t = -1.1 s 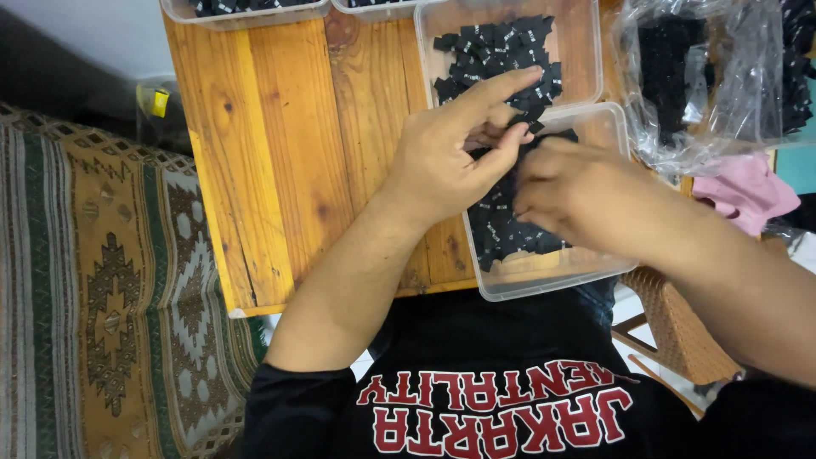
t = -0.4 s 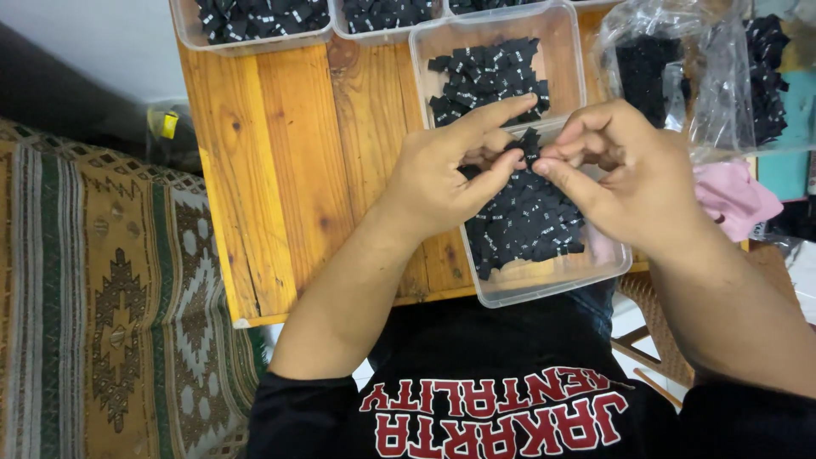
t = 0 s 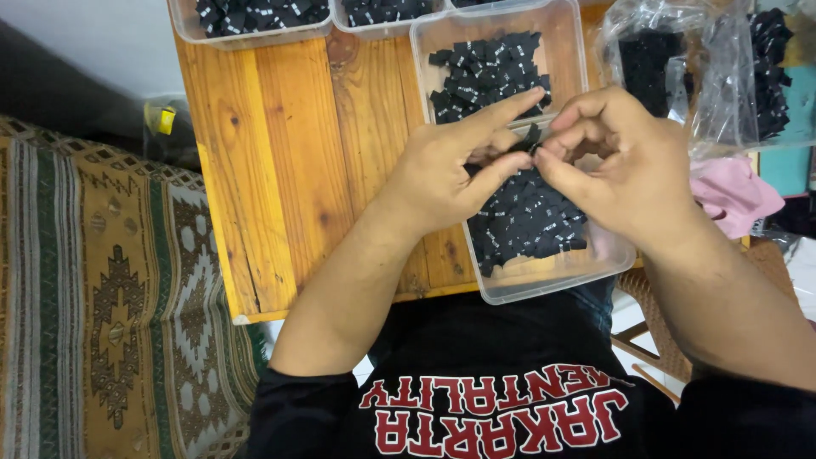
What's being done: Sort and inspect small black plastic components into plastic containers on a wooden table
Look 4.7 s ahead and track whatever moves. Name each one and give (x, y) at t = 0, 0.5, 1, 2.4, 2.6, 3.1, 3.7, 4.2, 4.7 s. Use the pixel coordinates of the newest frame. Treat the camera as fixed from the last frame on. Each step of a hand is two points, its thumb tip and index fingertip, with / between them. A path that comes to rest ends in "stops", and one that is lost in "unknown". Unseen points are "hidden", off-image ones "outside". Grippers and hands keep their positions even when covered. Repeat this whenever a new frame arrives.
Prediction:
bunch of small black pieces: (530, 142) (518, 133) (518, 134) (526, 168) (524, 167) (526, 161) (527, 164) (529, 166) (522, 155)
left hand: (522, 158)/(531, 94) (514, 140)/(512, 71) (511, 136)/(513, 70) (523, 176)/(541, 105) (520, 173)/(538, 104) (521, 169)/(533, 100) (520, 170)/(541, 107) (523, 180)/(542, 108) (517, 163)/(526, 89)
right hand: (534, 155)/(558, 127) (532, 197)/(531, 185) (507, 216)/(504, 213) (571, 193)/(566, 193) (578, 240)/(556, 217) (536, 229)/(553, 225) (545, 216)/(546, 209) (531, 177)/(558, 198) (526, 213)/(535, 210)

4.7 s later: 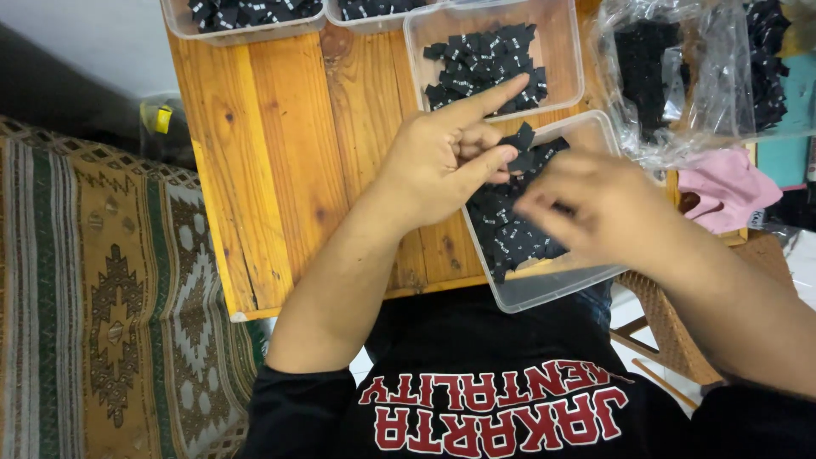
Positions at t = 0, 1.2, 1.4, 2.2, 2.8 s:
left hand: (514, 154)/(522, 78) (516, 160)/(535, 92) (516, 162)/(536, 93) (516, 160)/(528, 81) (517, 161)/(530, 85)
right hand: (524, 205)/(533, 202) (540, 174)/(543, 174) (534, 167)/(541, 165) (558, 215)/(531, 208) (574, 215)/(551, 213)

